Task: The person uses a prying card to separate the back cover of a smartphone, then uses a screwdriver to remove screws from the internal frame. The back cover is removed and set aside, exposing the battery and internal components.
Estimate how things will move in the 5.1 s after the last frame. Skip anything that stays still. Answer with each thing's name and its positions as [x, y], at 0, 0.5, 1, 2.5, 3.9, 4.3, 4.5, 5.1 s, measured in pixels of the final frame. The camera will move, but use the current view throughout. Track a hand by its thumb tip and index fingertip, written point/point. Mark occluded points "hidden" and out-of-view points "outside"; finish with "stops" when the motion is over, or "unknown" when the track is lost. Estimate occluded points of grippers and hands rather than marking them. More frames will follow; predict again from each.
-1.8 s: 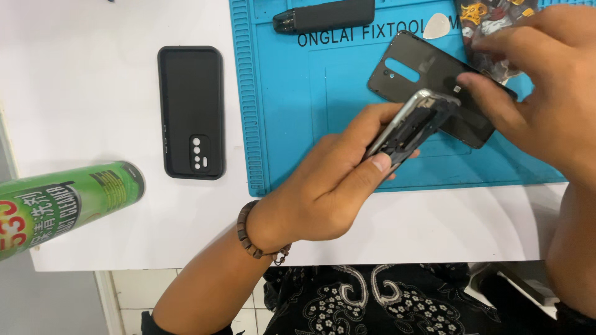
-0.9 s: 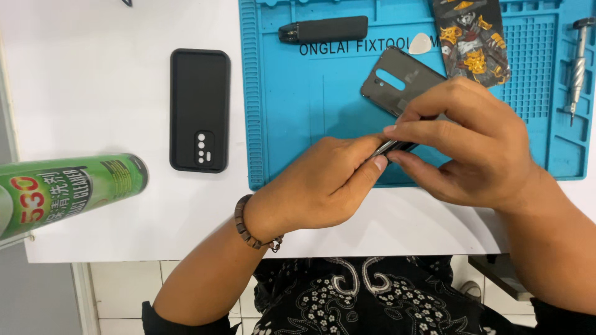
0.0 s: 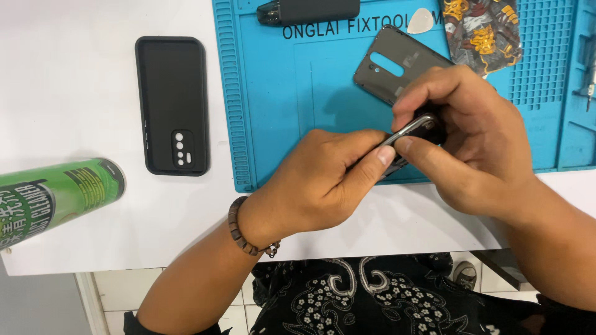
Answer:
smartphone with exposed battery: [402, 147] [350, 117] [333, 109] [252, 109] [293, 115] [301, 121] [303, 121] [319, 124]
green rotary tool with metal shaft: hidden outside outside [429, 212] [431, 213] stops
left hand: [388, 155]/[365, 174] [323, 87]/[345, 74] [342, 105]/[318, 60] [251, 108]/[197, 68] [297, 111]/[267, 59] [308, 117]/[281, 65] [311, 119]/[283, 63] [328, 128]/[297, 62]
right hand: [403, 134]/[403, 108] outside outside/[569, 152] [432, 228]/[422, 198] [436, 229]/[425, 198] stops

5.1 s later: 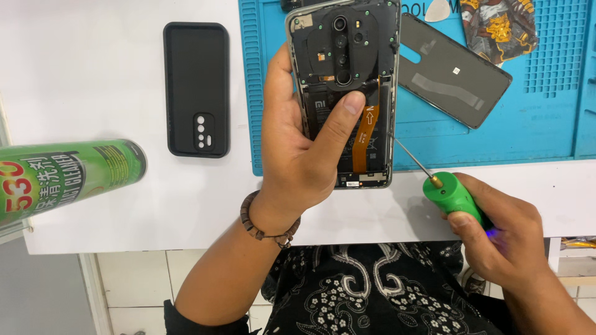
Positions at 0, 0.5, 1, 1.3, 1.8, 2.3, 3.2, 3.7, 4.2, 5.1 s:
smartphone with exposed battery: [346, 96] [355, 99] [366, 106] [371, 110] [387, 120] [389, 122] [386, 127] [394, 135] [400, 137] [398, 141]
green rotary tool with metal shaft: [452, 198] [454, 196] [455, 194] [457, 193] [466, 186] [472, 180] [470, 176] [479, 168] [499, 166] [513, 161]
left hand: [356, 97]/[325, 37] [362, 105]/[330, 37] [372, 111]/[344, 44] [376, 115]/[351, 46] [388, 122]/[366, 56] [391, 123]/[375, 59] [392, 122]/[378, 60] [398, 133]/[386, 66] [403, 139]/[396, 71] [404, 141]/[403, 83]
right hand: [457, 212]/[445, 185] [459, 209]/[448, 180] [463, 206]/[450, 177] [465, 204]/[449, 177] [474, 195]/[455, 167] [479, 187]/[459, 163] [475, 185]/[465, 155] [485, 178]/[471, 149] [500, 180]/[494, 149] [511, 176]/[516, 146]

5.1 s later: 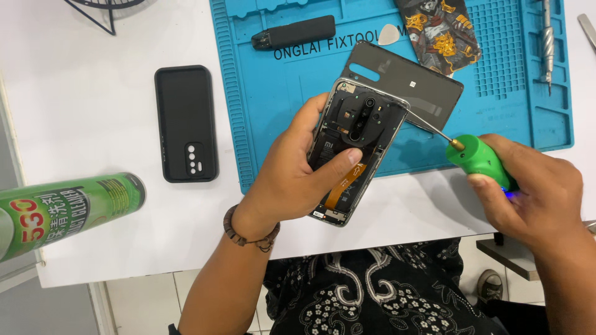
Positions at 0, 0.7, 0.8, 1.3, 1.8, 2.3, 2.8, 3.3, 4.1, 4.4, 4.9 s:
smartphone with exposed battery: [355, 152] [360, 155] [359, 154] [365, 157] [363, 156] [363, 156] [364, 155] [394, 283] [416, 321] [416, 318] [410, 311]
green rotary tool with metal shaft: [477, 160] [496, 162] [495, 161] [489, 164] [484, 163] [482, 162] [490, 163] [412, 288] [425, 310] [424, 307] [421, 304]
small black clump of adhesive: hidden hidden hidden hidden hidden hidden [436, 110] [397, 169] [435, 186] [435, 183] outside
left hand: [357, 151]/[354, 102] [363, 160]/[360, 109] [363, 161]/[362, 112] [365, 163]/[366, 114] [367, 161]/[367, 110] [366, 161]/[366, 110] [365, 161]/[363, 110] [402, 282]/[422, 224] [425, 333]/[450, 268] [422, 330]/[449, 268] [422, 315]/[442, 262]
right hand: [477, 173]/[478, 146] [492, 179]/[489, 149] [493, 177]/[489, 148] [489, 182]/[480, 149] [484, 175]/[481, 150] [482, 175]/[482, 148] [502, 182]/[483, 146] [423, 286]/[387, 262] [440, 202]/[440, 205] [440, 196]/[439, 198] outside/[590, 131]

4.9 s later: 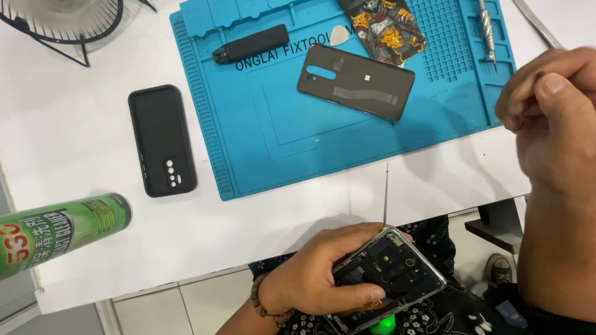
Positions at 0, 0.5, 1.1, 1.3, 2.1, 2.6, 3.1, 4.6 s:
smartphone with exposed battery: [374, 285] [369, 275] [310, 229] [307, 229] [308, 230] [315, 226] [311, 226] [314, 220]
green rotary tool with metal shaft: [384, 277] [384, 271] [447, 199] [436, 197] [438, 188] [427, 187] [425, 184] [412, 185]
small black clump of adhesive: [540, 75] [474, 125] stops
left hand: [381, 286]/[403, 236] [374, 278]/[395, 228] [312, 233]/[300, 191] [310, 230]/[295, 190] [310, 232]/[300, 192] [316, 230]/[307, 189] [314, 229]/[304, 186] [319, 229]/[315, 185]
right hand: [536, 80]/[526, 96] [405, 262]/[388, 262] [448, 223]/[435, 183] [435, 217]/[421, 176] [437, 208]/[430, 169] [425, 205]/[420, 168] [423, 202]/[420, 167] [414, 205]/[410, 166]

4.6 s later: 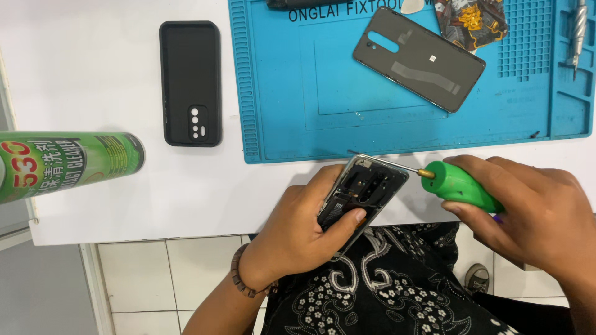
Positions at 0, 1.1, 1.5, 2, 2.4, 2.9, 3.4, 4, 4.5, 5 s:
smartphone with exposed battery: [356, 204] [285, 128] [271, 123] [275, 125] [280, 125] [278, 126] [321, 128] [342, 117] [360, 108] [336, 97]
green rotary tool with metal shaft: [456, 186] [438, 197] [446, 201] [444, 198] [439, 195] [469, 190] [446, 163] [430, 139] [439, 151] [471, 192]
left hand: [361, 214]/[361, 166] [287, 139]/[238, 98] [269, 126]/[220, 95] [274, 127]/[231, 97] [282, 130]/[235, 94] [281, 130]/[235, 92] [334, 149]/[286, 102] [360, 163]/[291, 93] [379, 176]/[313, 87] [369, 172]/[314, 96]
right hand: [454, 207]/[458, 167] [435, 220]/[433, 179] [444, 222]/[447, 183] [441, 217]/[443, 182] [437, 213]/[436, 181] [464, 210]/[462, 175] [419, 197]/[419, 151] [394, 171]/[405, 127] [406, 180]/[419, 138] [464, 211]/[463, 169]

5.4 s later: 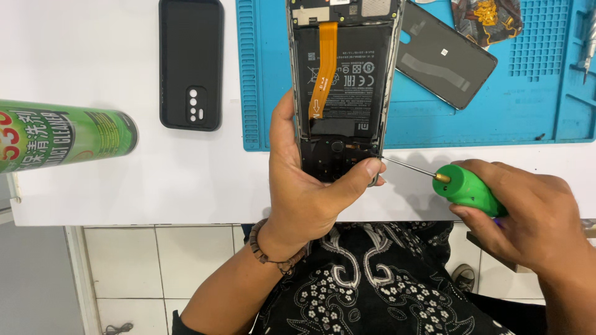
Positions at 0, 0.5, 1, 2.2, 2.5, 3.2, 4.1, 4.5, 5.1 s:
smartphone with exposed battery: [343, 87] [341, 89] [336, 88] [339, 97] [336, 98] [321, 90] [303, 118] [299, 119] [304, 121]
green rotary tool with metal shaft: [466, 188] [457, 186] [453, 188] [442, 171] [438, 168] [417, 181] [404, 189] stops
left hand: [374, 165]/[311, 85] [370, 165]/[310, 86] [368, 165]/[309, 89] [371, 168]/[311, 97] [371, 169]/[311, 99] [341, 147]/[301, 100] [333, 141]/[298, 103] stops
right hand: [458, 206]/[460, 170] [448, 203]/[453, 168] [445, 203]/[448, 171] [435, 190]/[442, 157] [432, 187]/[441, 151] [416, 201]/[412, 167] [402, 207]/[404, 171] [409, 205]/[407, 171] [405, 207]/[404, 172]

